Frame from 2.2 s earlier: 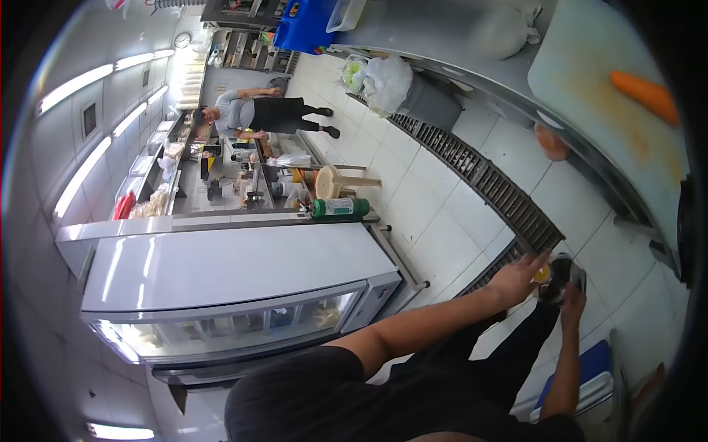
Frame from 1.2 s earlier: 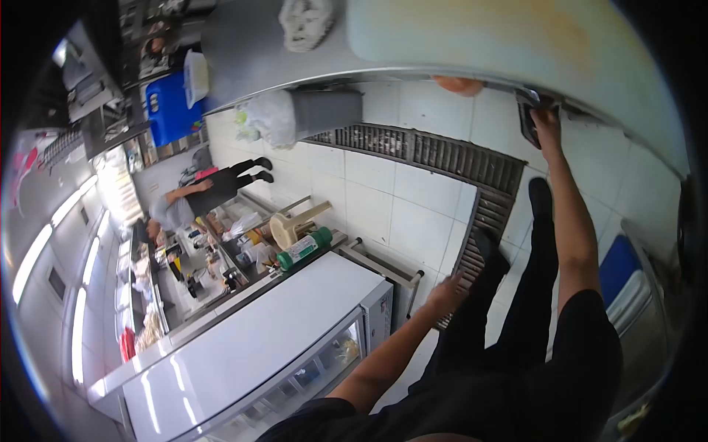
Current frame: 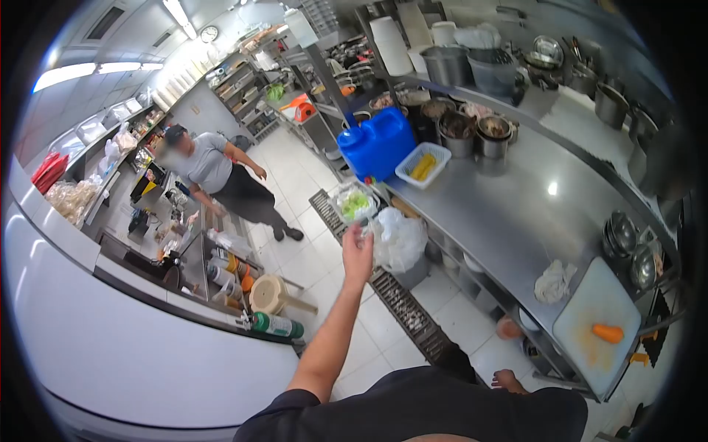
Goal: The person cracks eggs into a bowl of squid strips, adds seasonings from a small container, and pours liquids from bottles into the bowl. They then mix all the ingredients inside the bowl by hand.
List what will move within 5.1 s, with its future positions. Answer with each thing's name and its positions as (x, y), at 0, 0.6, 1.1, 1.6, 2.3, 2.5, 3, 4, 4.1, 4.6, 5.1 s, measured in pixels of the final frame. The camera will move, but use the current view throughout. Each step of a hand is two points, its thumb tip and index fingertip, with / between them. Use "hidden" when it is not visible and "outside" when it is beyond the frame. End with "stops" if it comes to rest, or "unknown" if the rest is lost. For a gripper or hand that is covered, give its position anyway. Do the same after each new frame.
translucent plastic squeeze bottle: (300, 28) (300, 28) (306, 30) (275, 23) outside outside hidden hidden hidden hidden outside
left hand: (371, 235)/(358, 225) (309, 42)/(289, 44) (311, 32)/(302, 30) (282, 21)/(280, 17) outside outside outside outside outside unknown
right hand: (493, 375)/(492, 376) (467, 292)/(468, 297) (436, 353)/(440, 359) (452, 355)/(455, 359) outside outside unknown

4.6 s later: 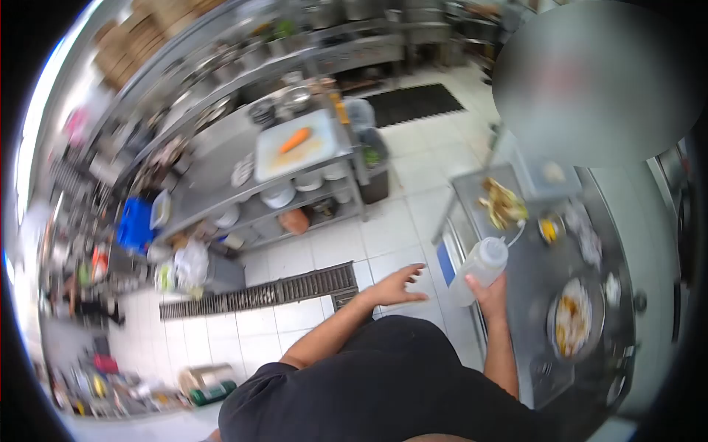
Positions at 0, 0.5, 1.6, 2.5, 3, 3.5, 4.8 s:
translucent plastic squeeze bottle: (478, 272) (248, 230) (57, 217) (62, 201) hidden hidden hidden
left hand: (423, 297)/(421, 267) (270, 248)/(246, 232) (60, 208)/(53, 218) (73, 204)/(68, 208) (186, 179)/(181, 162) (350, 210)/(361, 194) (558, 322)/(578, 306)
right hand: (470, 278)/(485, 258) (266, 249)/(265, 219) (226, 215)/(233, 215) (250, 292)/(256, 297) (293, 322)/(299, 329) (347, 356)/(350, 360) (562, 320)/(572, 314)

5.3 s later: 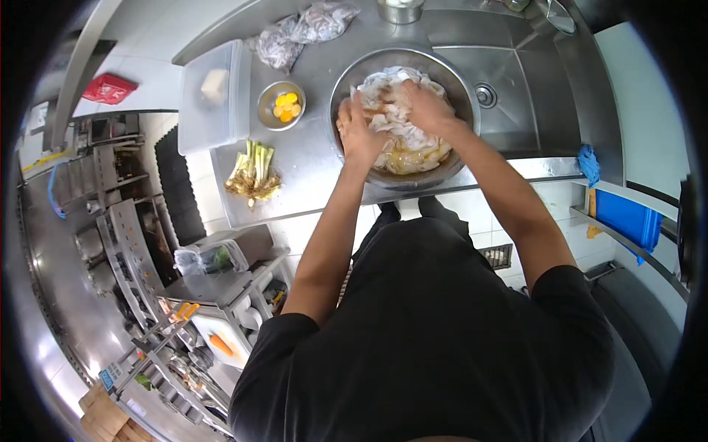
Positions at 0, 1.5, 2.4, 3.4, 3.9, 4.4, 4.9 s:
left hand: (383, 127)/(357, 97) (400, 112)/(383, 111) (363, 85)/(375, 95) (390, 84)/(384, 91) (379, 113)/(360, 111) (383, 97)/(379, 95) (387, 85)/(382, 87)
right hand: (406, 113)/(403, 86) (409, 129)/(413, 101) (377, 98)/(389, 93) (392, 99)/(390, 86) (423, 104)/(419, 84) (396, 105)/(400, 93) (388, 108)/(390, 103)

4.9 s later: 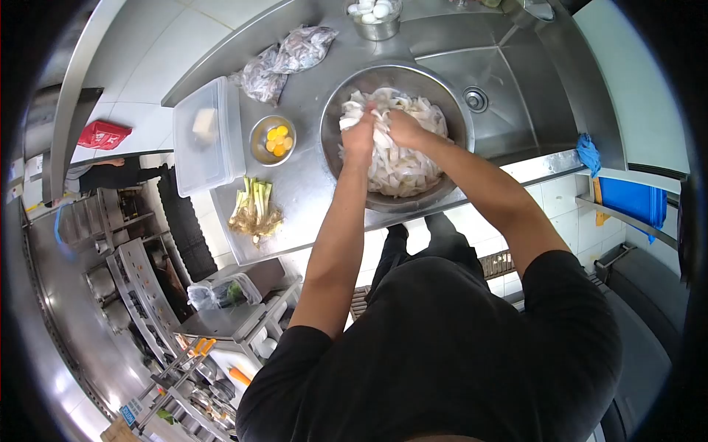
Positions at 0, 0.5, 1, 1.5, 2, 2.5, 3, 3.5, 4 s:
pile of white squid strips: (395, 140) (389, 136) (394, 131) (392, 134) (392, 134) (394, 143) (397, 156) (399, 139) (404, 130)
left hand: (373, 108)/(370, 110) (389, 128)/(395, 147) (383, 115)/(366, 120) (380, 123)/(369, 120) (376, 130)/(364, 126) (385, 137)/(373, 128) (380, 124)/(377, 119) (398, 141)/(386, 116) (395, 146)/(370, 122)
right hand: (379, 131)/(380, 125) (388, 154)/(387, 143) (388, 120)/(389, 103) (394, 132)/(411, 110) (397, 125)/(404, 97) (395, 153)/(408, 124) (392, 137)/(394, 115) (400, 118)/(401, 117) (478, 43)/(471, 26)

